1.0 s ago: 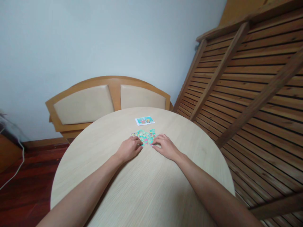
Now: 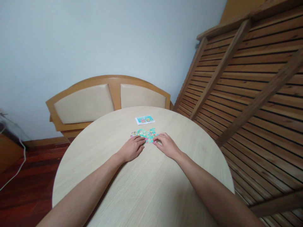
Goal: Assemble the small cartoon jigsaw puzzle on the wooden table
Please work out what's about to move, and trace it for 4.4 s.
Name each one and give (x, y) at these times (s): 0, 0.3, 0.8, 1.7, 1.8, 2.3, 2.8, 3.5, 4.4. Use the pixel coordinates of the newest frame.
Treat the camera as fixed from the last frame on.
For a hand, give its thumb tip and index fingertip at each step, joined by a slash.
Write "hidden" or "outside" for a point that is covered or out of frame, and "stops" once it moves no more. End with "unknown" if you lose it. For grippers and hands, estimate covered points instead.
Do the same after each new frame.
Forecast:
pink and white puzzle piece: (154, 143) (154, 141) (148, 151) stops
left hand: (144, 146)/(148, 142) (144, 146)/(147, 142) (146, 149)/(149, 148) (146, 149)/(149, 146) (146, 150)/(149, 146) (146, 148)/(148, 148) (145, 146)/(149, 146) (148, 147)/(152, 146) (148, 147)/(147, 147)

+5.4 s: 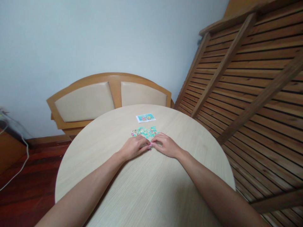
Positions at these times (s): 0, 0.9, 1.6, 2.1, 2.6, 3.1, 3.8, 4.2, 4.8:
pink puzzle piece: (151, 144) (151, 144) (150, 144) (148, 143) (148, 143) (149, 149) (150, 153) stops
left hand: (150, 147)/(149, 145) (150, 146)/(150, 144) (149, 145)/(150, 145) (147, 143)/(147, 143) (146, 143)/(147, 143) (149, 149)/(150, 150) (147, 149)/(148, 150) (146, 147)/(148, 147) (137, 140)/(139, 138)

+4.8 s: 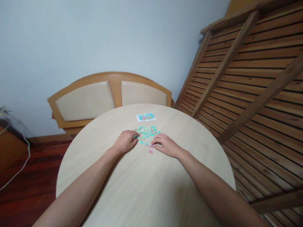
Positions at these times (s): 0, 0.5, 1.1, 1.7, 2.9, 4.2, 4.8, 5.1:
left hand: (137, 139)/(139, 137) (140, 140)/(143, 136) (139, 140)/(140, 140) (139, 139)/(140, 138) (138, 139)/(139, 140) (138, 143)/(139, 142) (142, 146)/(144, 144) (142, 145)/(146, 144)

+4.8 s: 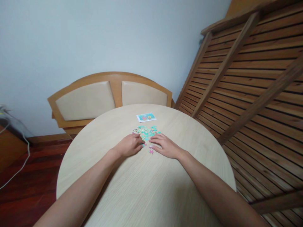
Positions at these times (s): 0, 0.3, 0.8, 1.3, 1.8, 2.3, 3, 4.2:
pink and white puzzle piece: (151, 148) (150, 149) (149, 150) (149, 150) (149, 150) (149, 150) (150, 150) (152, 137)
pink patterned puzzle piece: hidden hidden hidden hidden (134, 136) (134, 136) (137, 136) (148, 136)
left hand: (143, 146)/(145, 144) (143, 145)/(146, 144) (143, 143)/(145, 143) (135, 138)/(136, 138) (134, 137)/(135, 138) (135, 137)/(135, 138) (137, 135)/(137, 137) (149, 137)/(151, 137)
right hand: (152, 148)/(149, 143) (152, 150)/(149, 149) (151, 152)/(148, 151) (152, 152)/(149, 150) (152, 152)/(149, 150) (152, 152)/(149, 150) (152, 152)/(149, 150) (153, 138)/(152, 137)

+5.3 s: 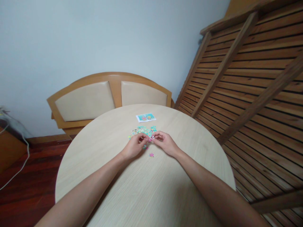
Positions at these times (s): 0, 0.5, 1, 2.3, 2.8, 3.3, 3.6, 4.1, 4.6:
pink and white puzzle piece: (153, 137) (153, 139) (152, 142) (148, 151) stops
pink puzzle piece: (151, 155) (151, 155) (151, 155) (145, 156) (146, 156) (146, 158) (147, 157) (150, 156) (150, 156)
pink patterned puzzle piece: (150, 139) (149, 141) (150, 142) (145, 152) (146, 153) (151, 151) (154, 150) stops
left hand: (149, 139)/(149, 141) (150, 140)/(149, 142) (152, 143)/(151, 146) (146, 154)/(145, 157) (145, 155)/(144, 158) (144, 161)/(146, 154) (148, 161)/(149, 155) (149, 152)/(150, 147) (148, 148)/(149, 144)
right hand: (151, 140)/(151, 138) (152, 140)/(152, 139) (152, 143)/(151, 142) (151, 156)/(148, 147) (150, 154)/(150, 153) (153, 152)/(151, 151) (157, 150)/(154, 150) (156, 151)/(153, 150) (156, 151)/(155, 151)

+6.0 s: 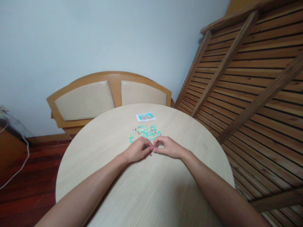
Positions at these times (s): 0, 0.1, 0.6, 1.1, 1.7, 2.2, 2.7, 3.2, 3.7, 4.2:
pink patterned puzzle piece: (153, 148) (153, 149) (148, 153) stops
left hand: (153, 148)/(152, 152) (151, 148)/(151, 151) (145, 153)/(145, 154) (146, 151)/(146, 154) (139, 142)/(141, 142) (145, 146)/(147, 145) (145, 147)/(147, 145) (142, 146)/(145, 146) (132, 139)/(135, 137) (133, 136)/(134, 131)
right hand: (153, 151)/(153, 148) (153, 150)/(153, 147) (151, 156)/(149, 154) (152, 156)/(150, 155) (151, 156)/(149, 156) (150, 154)/(146, 148) (152, 149)/(148, 148) (151, 155)/(147, 148) (152, 152)/(149, 146) (157, 144)/(156, 137)

